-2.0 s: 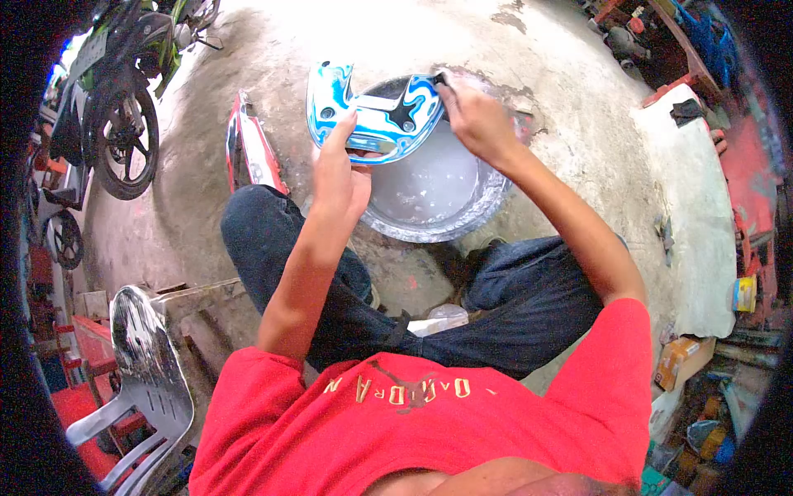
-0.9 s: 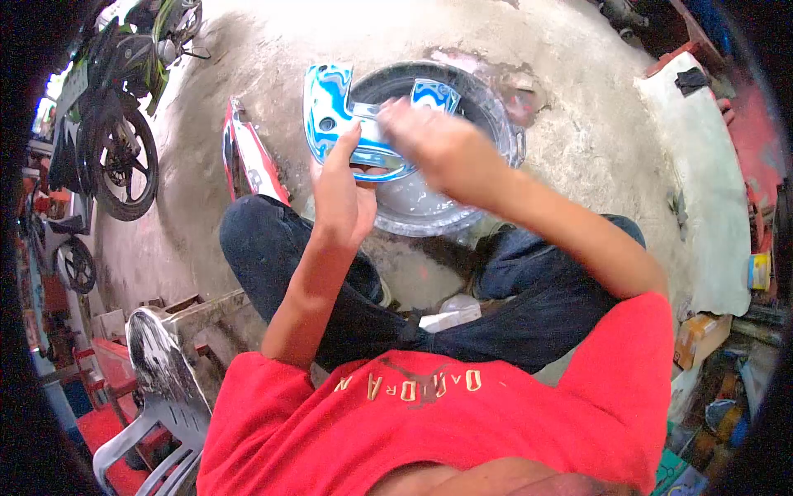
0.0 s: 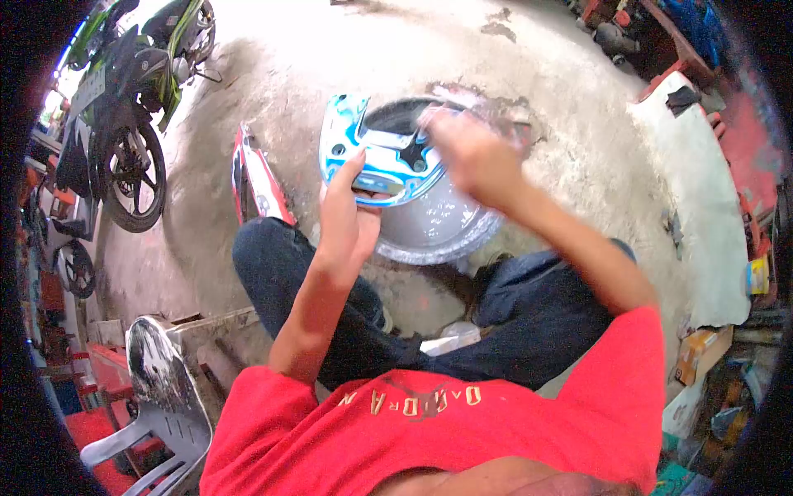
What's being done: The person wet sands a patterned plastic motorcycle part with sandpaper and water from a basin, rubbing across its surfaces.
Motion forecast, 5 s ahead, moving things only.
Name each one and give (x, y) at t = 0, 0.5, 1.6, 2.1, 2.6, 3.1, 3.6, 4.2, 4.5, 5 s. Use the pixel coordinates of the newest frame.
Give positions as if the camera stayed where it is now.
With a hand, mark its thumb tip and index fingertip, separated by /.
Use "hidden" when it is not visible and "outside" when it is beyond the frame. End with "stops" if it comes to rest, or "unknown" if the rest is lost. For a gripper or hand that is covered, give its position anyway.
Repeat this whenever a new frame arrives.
folded dark gray sandpaper: (426, 122) (397, 149) (411, 139) (433, 112) (379, 202) (439, 111) (391, 173) (375, 198) (401, 145) (382, 170)
left hand: (358, 153)/(363, 139) (360, 155)/(364, 142) (353, 148)/(357, 138) (352, 152)/(356, 139) (348, 151)/(353, 138) (349, 153)/(353, 141) (346, 151)/(354, 140) (344, 151)/(346, 137) (341, 146)/(347, 133) (356, 139)/(362, 127)
right hand: (433, 154)/(417, 126) (423, 178)/(400, 150) (437, 157)/(420, 128) (447, 135)/(439, 115) (413, 209)/(387, 192) (448, 140)/(435, 117) (421, 189)/(397, 169) (417, 200)/(387, 182) (434, 164)/(413, 140) (413, 190)/(396, 168)

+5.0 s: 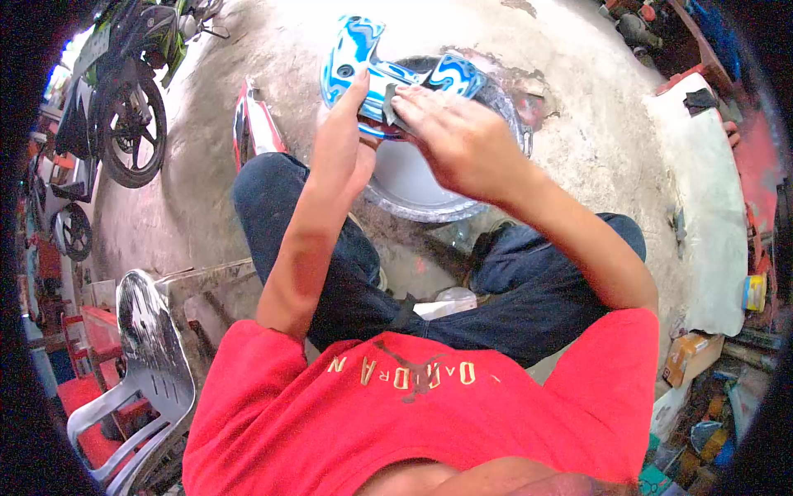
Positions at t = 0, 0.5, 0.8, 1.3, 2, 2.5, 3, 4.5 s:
blue and white patterned plastic motorcycle part: (382, 88) (437, 135) (446, 126) (440, 129) (433, 121) (428, 120) (427, 150) (419, 158)
folded dark gray sandpaper: (390, 105) (408, 90) (453, 62) (452, 68) (433, 74) (473, 40) (410, 105) (396, 103)
left hand: (365, 74)/(372, 64) (441, 105)/(439, 80) (449, 114)/(444, 86) (441, 136)/(436, 97) (437, 125)/(427, 79) (439, 127)/(427, 76) (438, 129)/(427, 81) (435, 127)/(416, 75)
right hand: (422, 129)/(405, 103) (440, 107)/(417, 78) (465, 87)/(452, 60) (460, 88)/(445, 57) (453, 90)/(434, 61) (481, 60)/(472, 42) (447, 106)/(424, 75) (434, 110)/(415, 78)

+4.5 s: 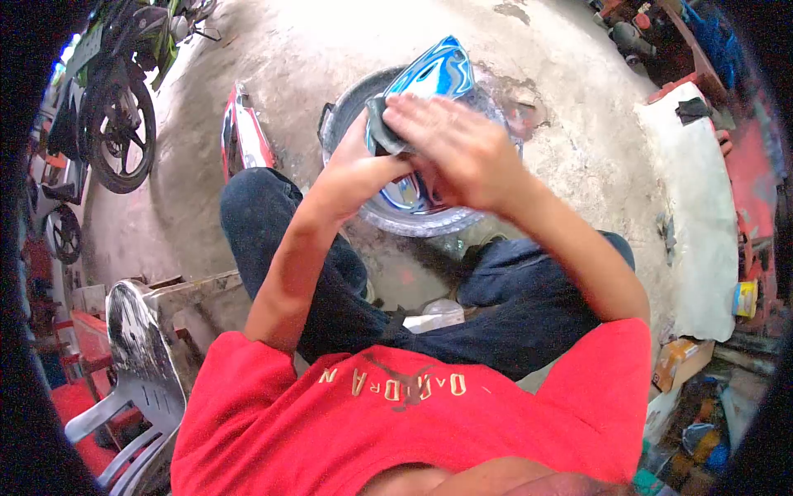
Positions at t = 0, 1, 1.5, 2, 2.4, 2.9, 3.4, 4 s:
blue and white patterned plastic motorcycle part: (406, 181) (419, 143) (401, 151) (361, 74) (377, 69) (406, 70) (408, 73) (409, 82)
folded dark gray sandpaper: (383, 125) (456, 58) (366, 111) (402, 64) (365, 102) (453, 53) (438, 63) (436, 63)
left hand: (423, 150)/(405, 92) (423, 148)/(414, 98) (415, 116)/(404, 82) (339, 60)/(339, 49) (333, 52)/(350, 43) (371, 59)/(388, 48) (375, 57)/(395, 52) (375, 48)/(388, 37)
right hand: (422, 132)/(403, 99) (474, 71)/(458, 40) (416, 130)/(385, 99) (429, 92)/(414, 66) (403, 121)/(374, 96) (461, 76)/(452, 58) (448, 81)/(447, 62) (456, 87)/(442, 67)

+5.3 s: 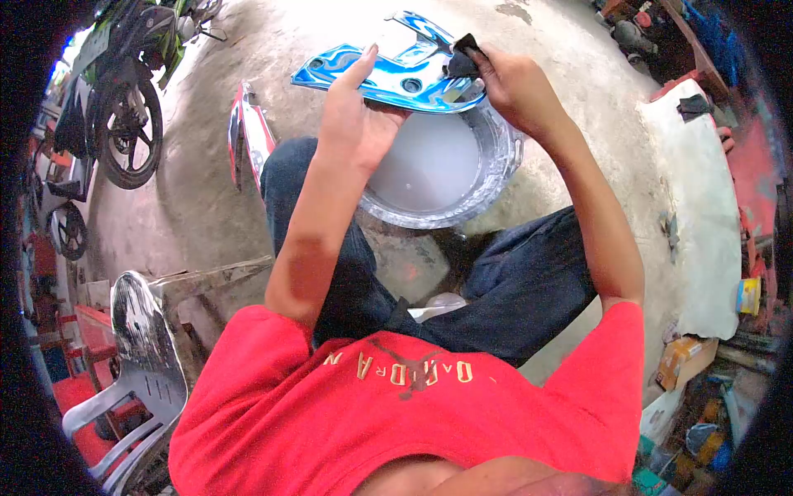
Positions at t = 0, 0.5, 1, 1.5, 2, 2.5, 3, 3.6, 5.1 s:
blue and white patterned plastic motorcycle part: (421, 77) (422, 80) (410, 103) (383, 122) (379, 155) (380, 140) (397, 114) (402, 156) (414, 162)
folded dark gray sandpaper: (463, 57) (459, 49) (415, 74) (407, 119) (391, 165) (443, 107) (375, 149) (411, 93) (433, 99)
left hand: (371, 48)/(388, 42) (381, 59)/(393, 43) (397, 81)/(419, 74) (358, 103)/(369, 101) (366, 137)/(378, 136) (361, 132)/(368, 125) (394, 139)/(396, 135) (402, 142)/(406, 140) (411, 144)/(414, 137)
right hand: (477, 73)/(463, 57) (466, 64)/(460, 46) (435, 99)/(421, 67) (439, 132)/(409, 110) (419, 187)/(399, 161) (454, 115)/(445, 102) (417, 154)/(378, 130) (431, 112)/(411, 81) (450, 123)/(434, 92)

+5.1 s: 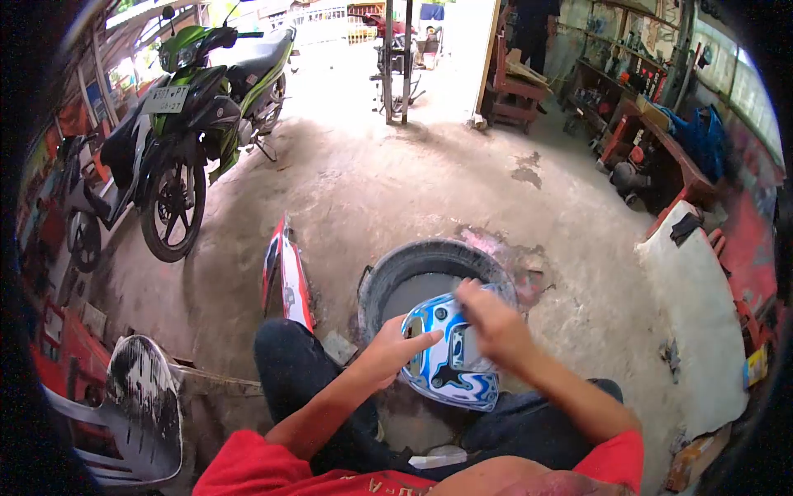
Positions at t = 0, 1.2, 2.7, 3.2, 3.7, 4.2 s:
folded dark gray sandpaper: (461, 298) (443, 304) (447, 301) (473, 271) (424, 321) (465, 279)
left hand: (443, 334)/(443, 326) (442, 324)/(442, 311) (440, 322)/(442, 306) (444, 325)/(443, 308) (446, 327)/(444, 314) (447, 327)/(447, 313)
right hand: (471, 317)/(462, 293) (458, 324)/(448, 297) (460, 321)/(449, 298) (480, 288)/(472, 266) (445, 332)/(434, 309) (471, 293)/(464, 273)

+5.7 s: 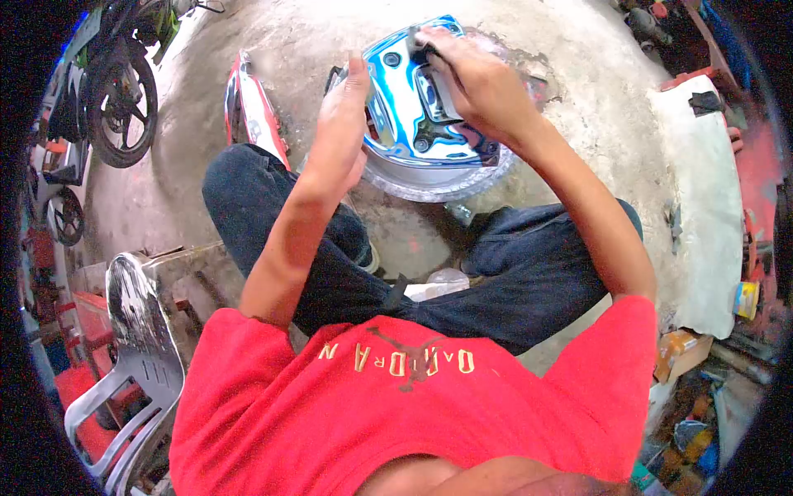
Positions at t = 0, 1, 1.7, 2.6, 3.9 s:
blue and white patterned plastic motorcycle part: (404, 102) (363, 85) (358, 79) (379, 77) (411, 97)
folded dark gray sandpaper: (419, 47) (378, 106) (387, 94) (366, 134) (496, 15)
left hand: (352, 56)/(392, 66) (311, 62)/(338, 53) (289, 63)/(320, 52) (323, 59)/(352, 55) (378, 64)/(398, 66)
right hand: (432, 78)/(415, 39) (415, 141)/(382, 106) (428, 126)/(391, 96) (414, 136)/(378, 105) (489, 48)/(485, 4)

